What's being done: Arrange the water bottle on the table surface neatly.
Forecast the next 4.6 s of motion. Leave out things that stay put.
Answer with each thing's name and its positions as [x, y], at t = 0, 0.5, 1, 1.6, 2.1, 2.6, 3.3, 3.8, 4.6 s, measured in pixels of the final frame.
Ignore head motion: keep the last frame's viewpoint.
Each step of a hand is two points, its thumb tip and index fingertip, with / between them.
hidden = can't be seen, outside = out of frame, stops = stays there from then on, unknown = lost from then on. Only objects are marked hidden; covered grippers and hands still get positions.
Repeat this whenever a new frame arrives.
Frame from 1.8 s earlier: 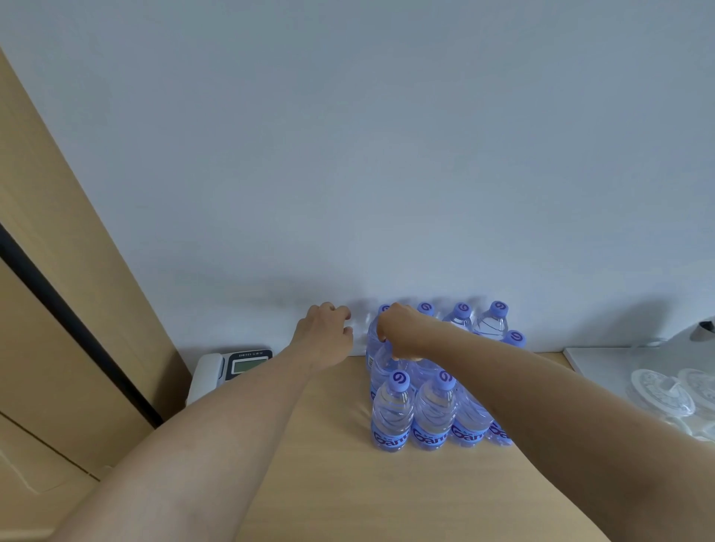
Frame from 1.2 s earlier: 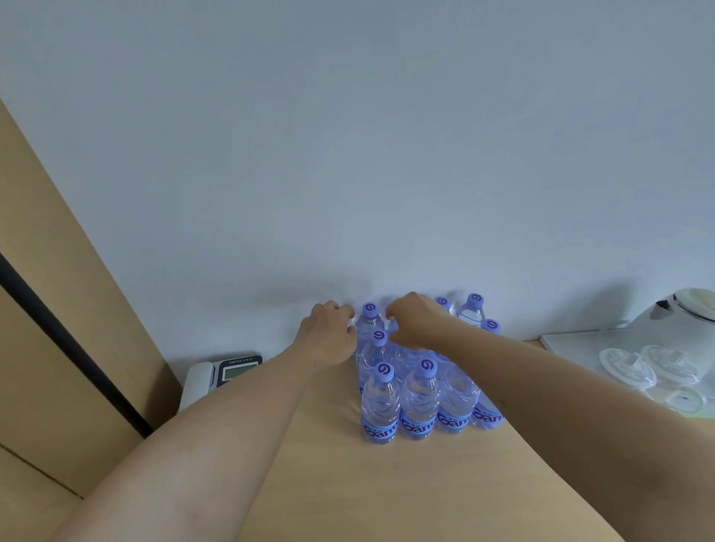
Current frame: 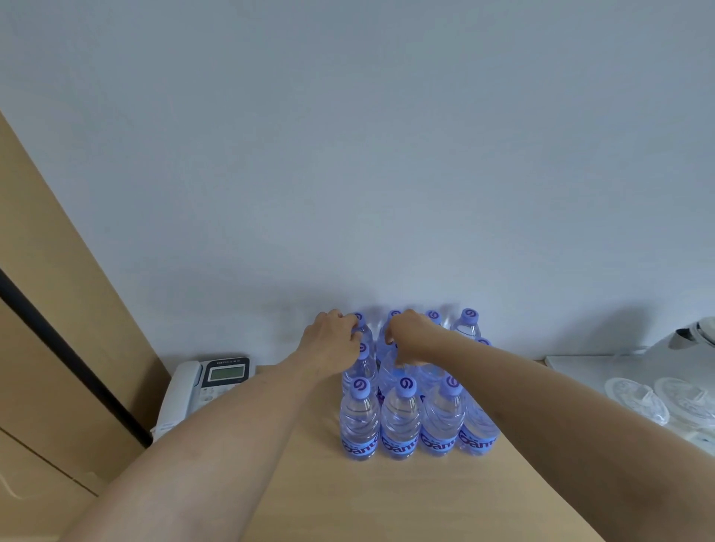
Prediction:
clear water bottle with purple cap: [477, 358] [477, 358] [477, 358] [477, 358] [477, 358] [477, 358] [477, 358] [477, 358] [492, 366]
left hand: [354, 328]/[353, 323] [354, 327]/[353, 322] [357, 328]/[353, 323] [358, 327]/[356, 321] [371, 319]/[368, 315] [398, 326]/[394, 321] [404, 327]/[398, 323] [407, 324]/[402, 319] [445, 321]/[438, 319]
right hand: [401, 355]/[405, 350] [406, 346]/[403, 348] [407, 346]/[398, 343] [410, 345]/[397, 339] [410, 334]/[403, 322] [438, 341]/[438, 335] [437, 351]/[451, 341] [431, 349]/[450, 336] [476, 352]/[491, 342]

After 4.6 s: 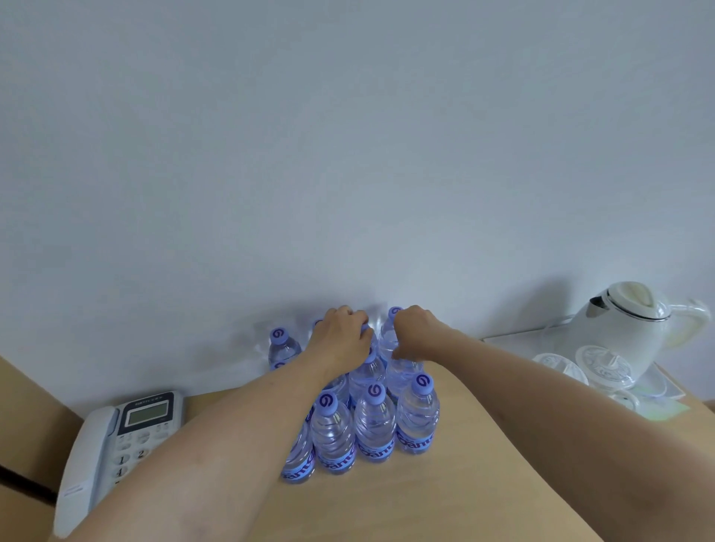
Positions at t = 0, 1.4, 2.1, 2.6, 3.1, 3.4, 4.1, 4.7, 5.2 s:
left hand: [367, 325]/[363, 323] [356, 315]/[351, 313] [360, 315]/[355, 312] [352, 313]/[349, 308] [350, 317]/[347, 310] [348, 316]/[345, 309] stops
right hand: [402, 352]/[412, 342] [397, 346]/[402, 337] [407, 351]/[400, 342] [387, 315]/[401, 311] [400, 314]/[386, 310] [399, 317]/[400, 312] [404, 313]/[397, 317] [403, 312]/[394, 310] [397, 317]/[400, 313]

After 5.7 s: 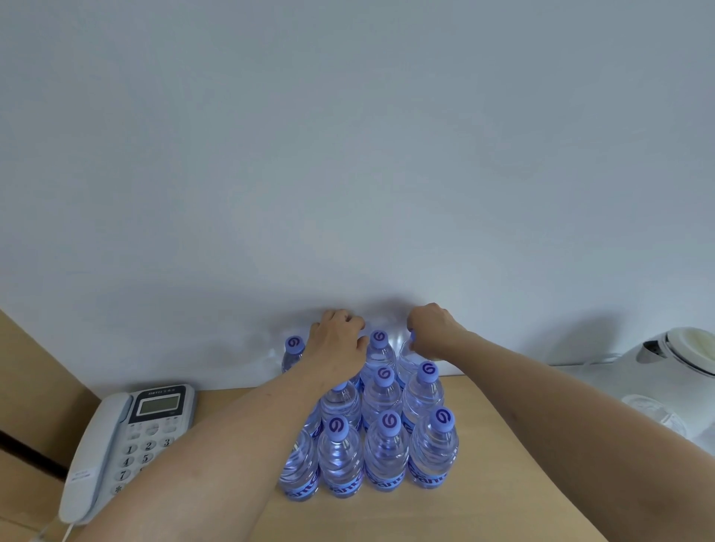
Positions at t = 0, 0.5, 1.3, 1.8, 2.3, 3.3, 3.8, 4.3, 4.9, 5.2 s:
clear water bottle with purple cap: [380, 358] [373, 361] [370, 361] [368, 362] [354, 350] stops
clear water bottle with purple cap: hidden [343, 358] [343, 358] [343, 358] [343, 358] [333, 362] [337, 361] [330, 363] [324, 371] hidden
left hand: [364, 332]/[361, 322] [334, 331]/[334, 324] [323, 329]/[324, 320] [320, 327]/[320, 317] [317, 328]/[317, 318] [278, 334]/[282, 324] [281, 334]/[286, 324] [283, 334]/[287, 324] [271, 334]/[272, 323] [250, 337]/[251, 326]
right hand: [424, 339]/[422, 339] [370, 340]/[384, 338] [384, 339]/[382, 342] [384, 339]/[376, 331] [325, 337]/[336, 326] [343, 340]/[333, 340] [336, 344]/[338, 339] [337, 346]/[334, 340] [293, 329]/[309, 328] [291, 345]/[293, 347]

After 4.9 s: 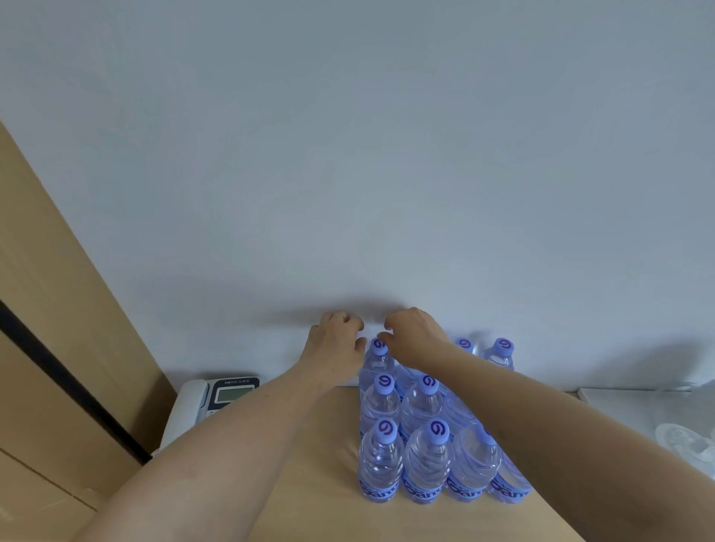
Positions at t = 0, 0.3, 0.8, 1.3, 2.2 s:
left hand: [362, 333]/[359, 323] [342, 335]/[339, 324] [332, 336]/[331, 327] [338, 335]/[337, 326] [341, 338]/[340, 330]
right hand: [383, 330]/[394, 331] [378, 346]/[386, 348] [386, 348]/[383, 348] [389, 345]/[384, 343] [378, 350]/[378, 342]

